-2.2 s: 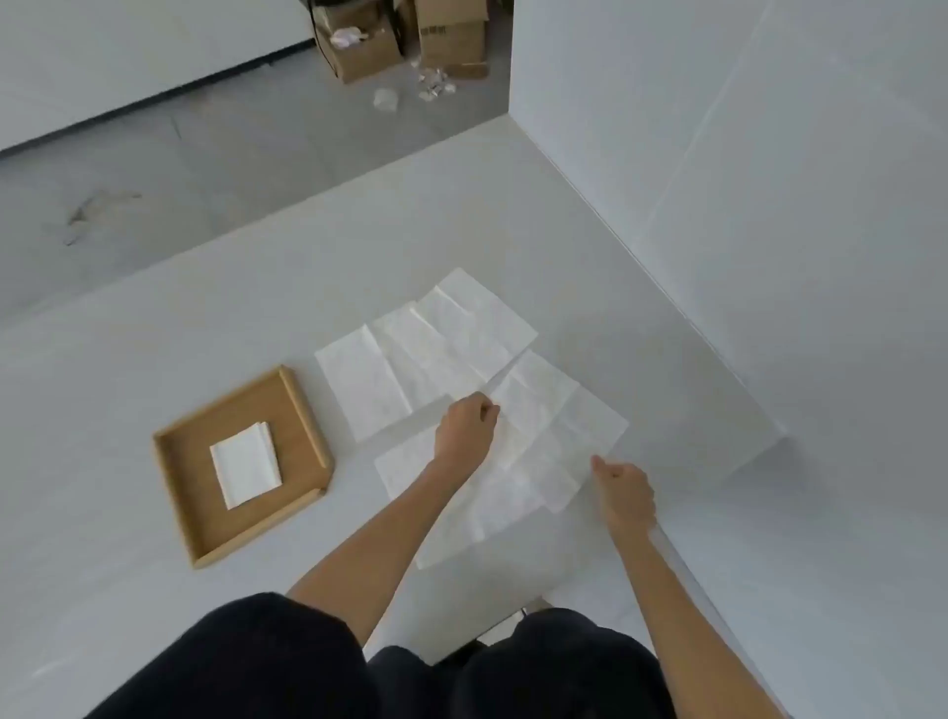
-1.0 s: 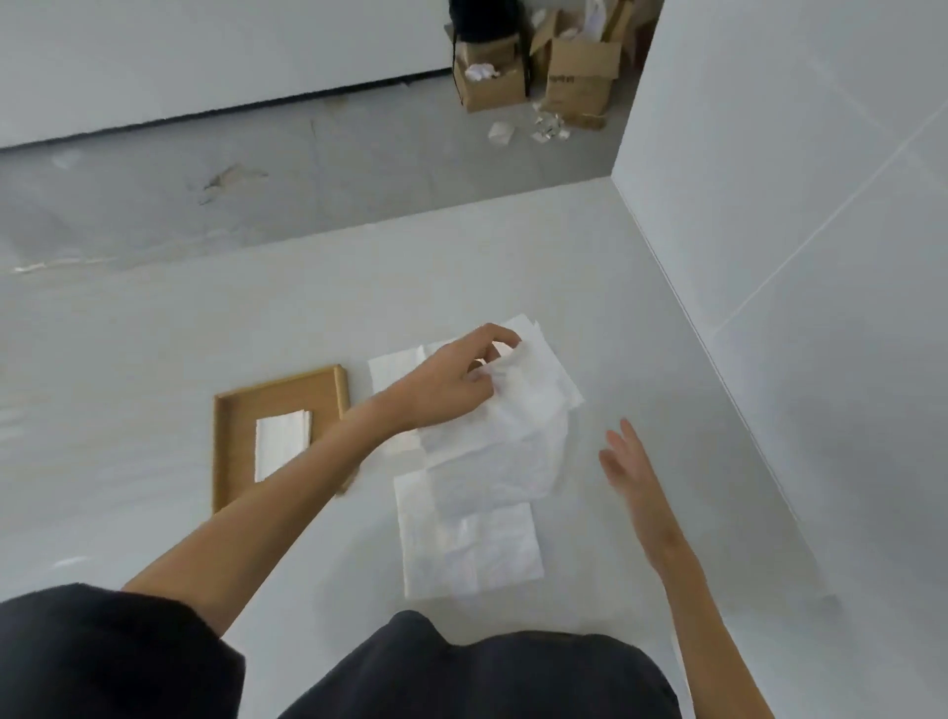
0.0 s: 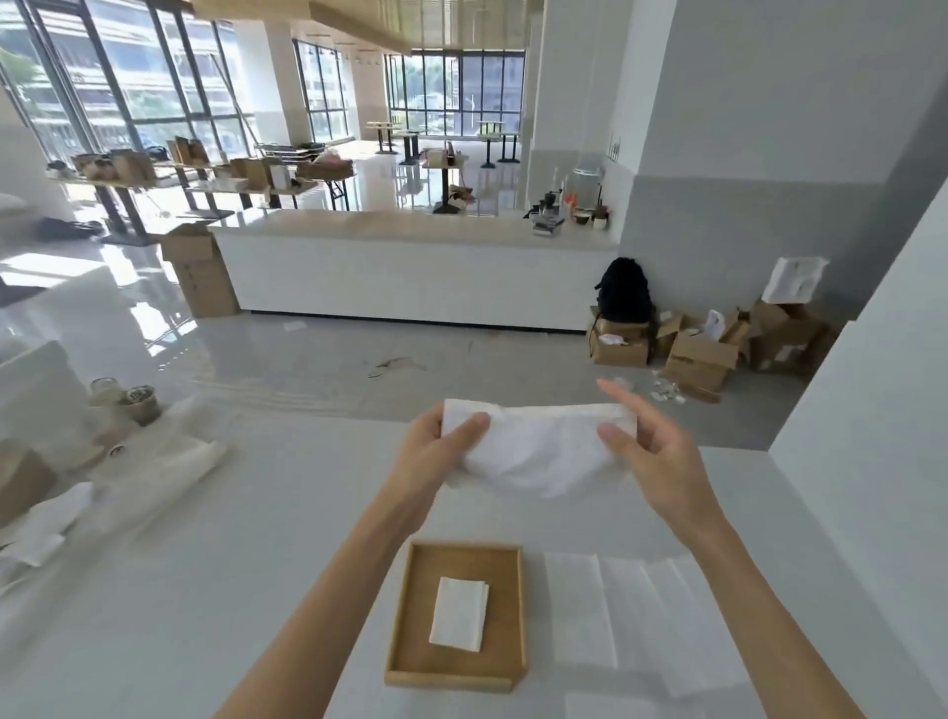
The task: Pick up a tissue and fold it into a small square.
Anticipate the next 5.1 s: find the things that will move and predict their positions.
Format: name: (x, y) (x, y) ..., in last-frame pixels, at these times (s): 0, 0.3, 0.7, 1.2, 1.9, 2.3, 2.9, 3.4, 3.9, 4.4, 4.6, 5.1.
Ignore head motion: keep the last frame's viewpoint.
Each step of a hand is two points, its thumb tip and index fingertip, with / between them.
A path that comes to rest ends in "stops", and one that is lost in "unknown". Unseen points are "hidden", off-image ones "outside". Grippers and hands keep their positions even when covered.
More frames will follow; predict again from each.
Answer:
white paper tissue: (539, 445) (562, 389) (575, 381) (615, 357) (622, 346) (619, 347) (583, 349) (578, 339) (584, 339) (581, 333) (579, 324) (599, 317)
left hand: (485, 415)/(490, 419) (494, 354)/(485, 342) (509, 337)/(509, 325) (544, 318)/(542, 308) (529, 329)/(531, 316) (600, 329)/(604, 339) (557, 321)/(546, 283) (553, 299)/(552, 299) (564, 321)/(545, 263) (548, 337)/(553, 298) (544, 317)/(555, 296) (564, 299)/(566, 314)
right hand: (602, 423)/(598, 382) (648, 361)/(639, 340) (652, 347)/(651, 334) (691, 325)/(694, 315) (683, 292)/(678, 294) (624, 270)/(615, 244) (624, 323)/(627, 308) (625, 304)/(627, 303) (626, 320)/(638, 277) (599, 341)/(601, 300) (605, 329)/(602, 304) (636, 290)/(625, 306)

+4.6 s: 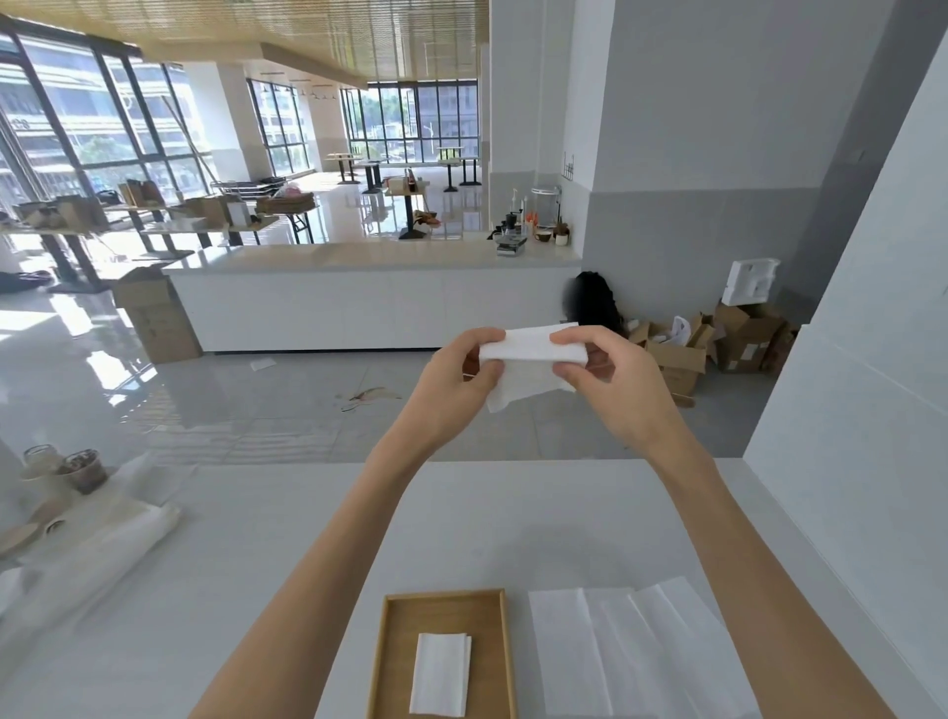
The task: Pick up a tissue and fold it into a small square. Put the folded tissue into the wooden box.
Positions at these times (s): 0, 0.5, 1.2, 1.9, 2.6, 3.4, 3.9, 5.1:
white paper tissue: (530, 363) (549, 355) (543, 372) (558, 440) (463, 450) (430, 454) (435, 515) (443, 672)
left hand: (493, 359)/(503, 335) (510, 340)/(515, 354) (507, 357)/(527, 366) (556, 501)/(586, 467) (440, 446)/(434, 417) (406, 452)/(416, 417) (408, 523)/(408, 466) (425, 694)/(428, 633)
right hand: (558, 367)/(552, 341) (584, 326)/(576, 340) (577, 364)/(555, 330) (574, 421)/(546, 437) (472, 423)/(485, 384) (440, 439)/(433, 408) (441, 519)/(458, 470) (449, 682)/(454, 639)

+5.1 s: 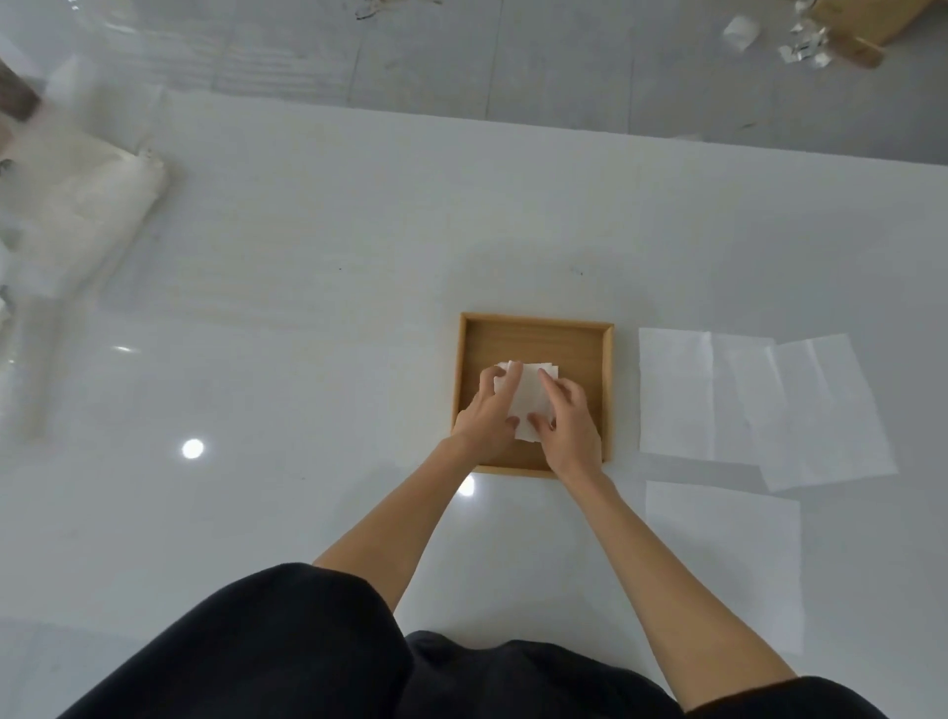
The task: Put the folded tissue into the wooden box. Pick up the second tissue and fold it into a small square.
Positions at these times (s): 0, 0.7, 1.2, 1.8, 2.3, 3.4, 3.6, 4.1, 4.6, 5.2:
white paper tissue: (810, 411) (810, 411) (810, 411) (810, 411) (810, 411) (844, 420) (907, 422) outside outside outside
left hand: (512, 421)/(517, 362) (502, 406)/(499, 374) (494, 423)/(496, 401) (500, 415)/(502, 392) (576, 402)/(585, 380) (810, 353)/(809, 344) (880, 350)/(886, 348) outside (776, 264)/(726, 267) outside
right hand: (540, 413)/(547, 372) (557, 413)/(564, 382) (559, 431)/(560, 405) (555, 408)/(570, 389) (679, 428)/(674, 424) (873, 472)/(873, 472) (932, 485)/outside outside outside outside

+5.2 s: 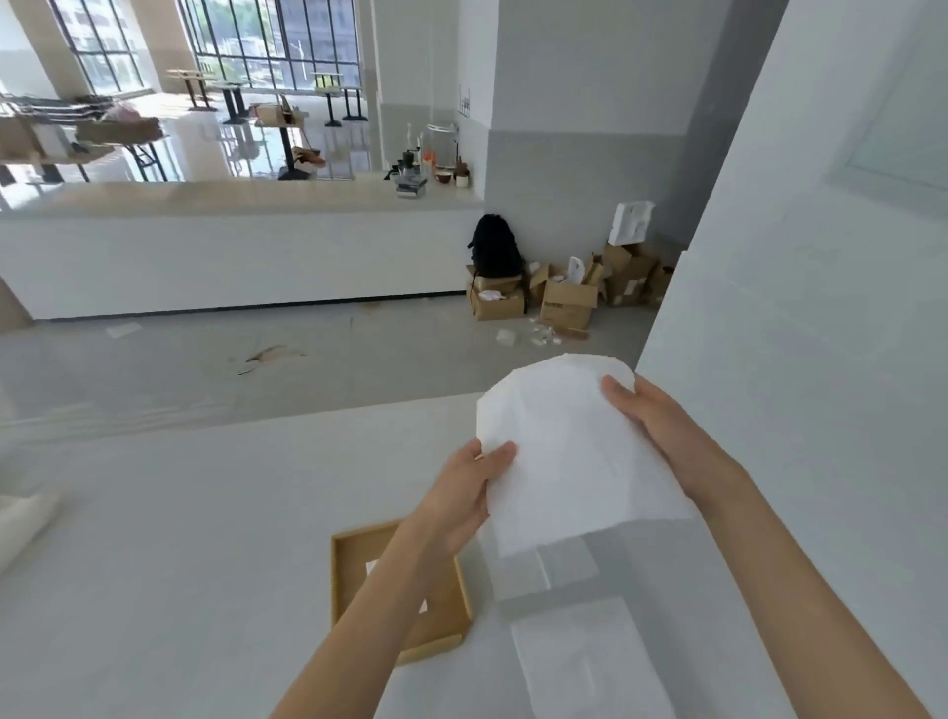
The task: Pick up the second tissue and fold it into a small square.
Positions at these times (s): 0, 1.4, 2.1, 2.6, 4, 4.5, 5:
white paper tissue: (573, 449) (558, 259) (552, 295) (572, 318) (526, 303) (503, 306) (510, 295)
left hand: (513, 451)/(525, 446) (456, 222)/(483, 200) (451, 265)/(468, 249) (562, 266)/(561, 257) (472, 255)/(488, 252) (452, 261)/(464, 260) (485, 284)/(487, 269)
right hand: (599, 381)/(584, 376) (640, 218)/(631, 210) (623, 241)/(609, 211) (557, 230)/(545, 218) (568, 242)/(559, 245) (533, 283)/(527, 260) (540, 272)/(536, 254)

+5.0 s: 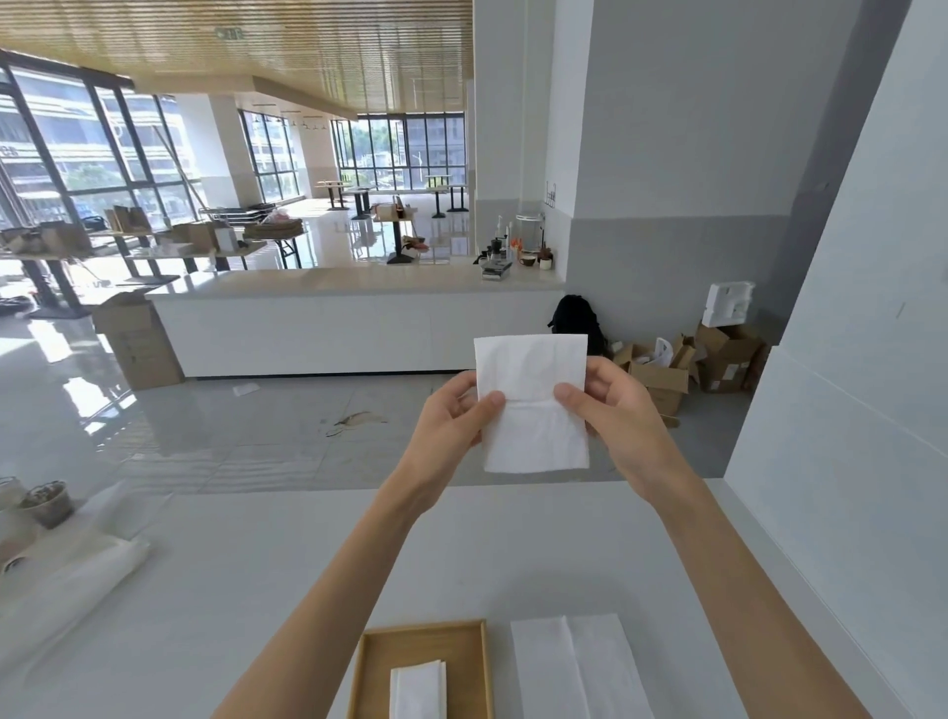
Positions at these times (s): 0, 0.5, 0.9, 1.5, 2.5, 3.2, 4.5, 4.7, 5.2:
white paper tissue: (532, 403) (539, 407) (537, 403) (537, 398) (491, 446) (466, 434) (388, 488) (395, 486) (380, 490)
left hand: (500, 395)/(507, 378) (492, 392)/(497, 385) (482, 387)/(493, 383) (477, 370)/(506, 384) (481, 446)/(508, 439) (458, 443)/(479, 412) (345, 519)/(356, 436) (357, 517)/(379, 458) (345, 521)/(355, 461)
right hand: (558, 386)/(557, 366) (558, 391)/(555, 368) (567, 382)/(556, 376) (576, 373)/(563, 378) (486, 396)/(463, 354) (511, 397)/(504, 385) (401, 511)/(395, 460) (409, 506)/(400, 457) (393, 506)/(395, 465)

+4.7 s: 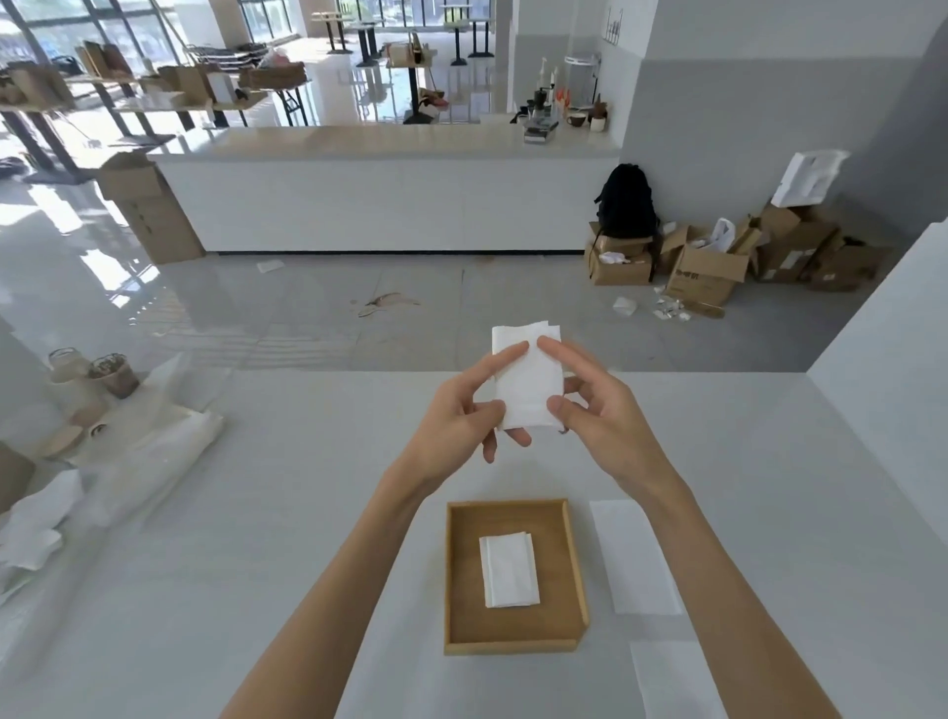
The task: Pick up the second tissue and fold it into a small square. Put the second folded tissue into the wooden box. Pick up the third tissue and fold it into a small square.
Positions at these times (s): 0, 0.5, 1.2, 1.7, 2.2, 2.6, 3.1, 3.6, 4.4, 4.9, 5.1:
white paper tissue: (527, 375) (508, 379) (513, 571) stops
white paper tissue: (674, 683) (674, 683) (674, 683) (674, 683) (674, 683) (674, 683) (674, 683) outside (845, 701) (850, 492) (868, 422)
left hand: (494, 410)/(518, 343) (479, 413)/(484, 345) (492, 597)/(502, 546) (493, 592)/(497, 536) (489, 594)/(487, 543) (491, 590)/(492, 549) (513, 590)/(517, 580) (703, 662)/(699, 666) (735, 633)/(727, 620) (698, 414)/(718, 392) (698, 355)/(713, 309)
right hand: (551, 399)/(542, 343) (535, 399)/(534, 352) (534, 591)/(524, 547) (527, 582)/(520, 547) (529, 588)/(527, 550) (525, 596)/(527, 551) (589, 591)/(585, 570) outside outside (882, 445)/(875, 413) (916, 396)/(913, 336)

